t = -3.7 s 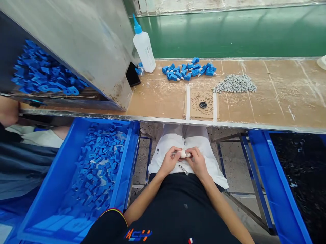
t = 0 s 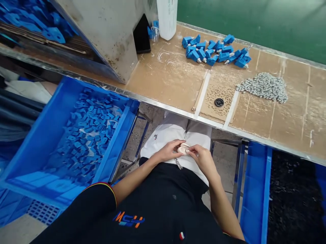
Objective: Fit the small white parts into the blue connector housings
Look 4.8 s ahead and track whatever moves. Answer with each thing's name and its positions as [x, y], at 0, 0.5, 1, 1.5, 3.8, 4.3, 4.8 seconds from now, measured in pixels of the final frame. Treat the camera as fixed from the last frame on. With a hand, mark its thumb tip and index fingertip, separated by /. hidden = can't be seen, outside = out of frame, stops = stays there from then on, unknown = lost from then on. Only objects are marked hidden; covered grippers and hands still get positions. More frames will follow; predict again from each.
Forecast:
white earbud case: [184, 148] [185, 148] [193, 157] hidden hidden hidden hidden
left hand: [184, 155]/[187, 142] [185, 155]/[187, 144] [186, 152]/[188, 146] [184, 148]/[183, 147] [203, 141]/[202, 141] [194, 72]/[200, 77] [191, 57]/[194, 61]
right hand: [188, 151]/[187, 152] [186, 152]/[189, 147] [191, 160]/[192, 149] [203, 182]/[202, 175] unknown

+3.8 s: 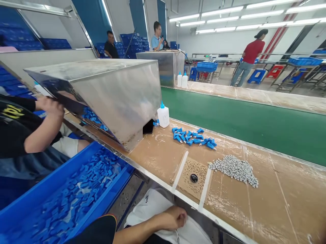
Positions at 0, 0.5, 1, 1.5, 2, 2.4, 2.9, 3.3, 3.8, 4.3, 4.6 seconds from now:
left hand: [186, 226]/[185, 226] [169, 156]/[174, 158] [174, 141]/[177, 142] [175, 169]/[174, 171] [175, 169]/[174, 171] [175, 168]/[174, 170] [175, 169]/[174, 170] [174, 169]/[173, 170] [173, 169]/[174, 169] [173, 169]/[173, 169] [172, 169]/[174, 166]

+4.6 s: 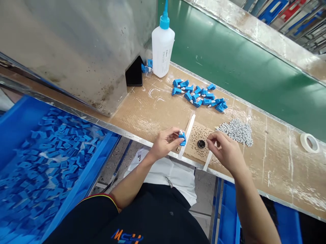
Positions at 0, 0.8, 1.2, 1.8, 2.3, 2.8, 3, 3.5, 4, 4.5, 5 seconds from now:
blue connector housing: [182, 138] [182, 140] [183, 142] [231, 147] [286, 173] stops
left hand: [185, 140]/[184, 135] [185, 142]/[183, 139] [187, 143]/[188, 139] [217, 132]/[219, 124] [183, 102]/[187, 102] [192, 131]/[192, 128] [183, 125]/[186, 125] [186, 133]/[181, 127] [187, 136]/[185, 130] [187, 136]/[185, 131] [185, 134]/[185, 129]
right hand: [207, 140]/[207, 144] [186, 139]/[185, 143] [188, 144]/[188, 142] [239, 150]/[237, 149] [249, 148]/[246, 146] [233, 141]/[233, 145] [232, 146]/[235, 151] [218, 147]/[216, 151] [219, 147]/[217, 151] [219, 147]/[218, 151] [204, 144]/[204, 148]

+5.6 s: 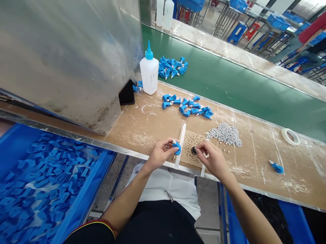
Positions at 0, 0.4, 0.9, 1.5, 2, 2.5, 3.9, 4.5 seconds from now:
blue connector housing: [177, 147] [176, 147] [176, 150] [183, 154] [237, 158] [275, 169] stops
bunch of blue connector housings: [172, 67] [172, 67] [172, 67] [172, 67] [172, 67] [172, 67] [203, 94] [197, 105]
left hand: [179, 148]/[178, 144] [180, 149]/[177, 145] [180, 151]/[177, 149] [195, 161]/[191, 151] [216, 155]/[207, 139] [182, 78]/[180, 77] [203, 90]/[199, 91] [200, 92]/[200, 89]
right hand: [197, 148]/[196, 152] [180, 146]/[179, 149] [179, 148]/[178, 152] [188, 160]/[185, 156] [243, 159]/[238, 158] [254, 107]/[251, 107] [201, 86]/[197, 93] [215, 97]/[208, 98]

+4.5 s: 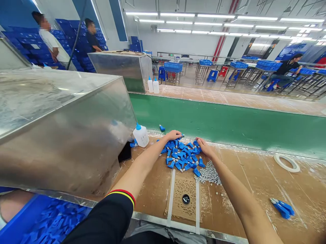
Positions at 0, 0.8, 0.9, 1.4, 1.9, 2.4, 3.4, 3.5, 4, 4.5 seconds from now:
bunch of blue connector housings: [182, 150] [176, 156] stops
blue connector housing: [162, 128] [167, 136] [166, 137] outside [161, 214] [163, 205] [151, 209] [150, 208] stops
left hand: [184, 138]/[184, 135] [172, 131]/[170, 128] [171, 132]/[170, 131] [158, 187]/[160, 184] [168, 202]/[166, 198] [169, 205]/[168, 186] [166, 203]/[168, 198] [166, 202]/[168, 198] [165, 202]/[168, 197] [164, 205]/[165, 200]
right hand: [197, 140]/[193, 140] [229, 186]/[219, 183] [235, 206]/[226, 200] [227, 220]/[222, 214] [223, 197]/[223, 196] [217, 200]/[220, 204] [195, 201]/[196, 205] [190, 197]/[191, 202] [187, 195]/[189, 200] [165, 201]/[165, 205]

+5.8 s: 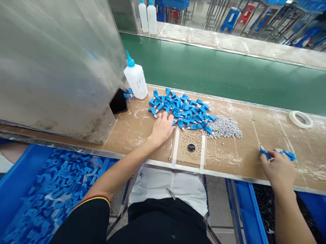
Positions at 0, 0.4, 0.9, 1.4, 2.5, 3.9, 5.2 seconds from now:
blue connector housing: [265, 153] [268, 150] [272, 152] [272, 152] [278, 153] stops
blue connector housing: hidden [164, 130] [162, 135] [161, 137] [164, 144] stops
left hand: [173, 125]/[172, 121] [166, 131]/[163, 129] [165, 133]/[157, 137] [163, 135]/[155, 138] [166, 145]/[163, 143] [168, 147]/[164, 144] [167, 147]/[165, 145]
right hand: [261, 152]/[265, 156] [266, 151]/[273, 151] [270, 152]/[274, 152] [268, 152]/[269, 153] [224, 144]/[224, 147] [231, 144]/[233, 146] [200, 146]/[200, 150]

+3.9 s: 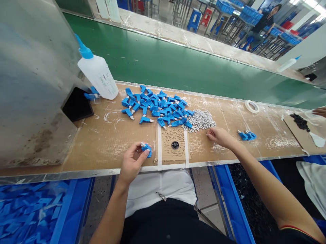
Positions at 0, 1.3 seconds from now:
right hand: [208, 135]/[210, 136] [183, 142]/[184, 146]

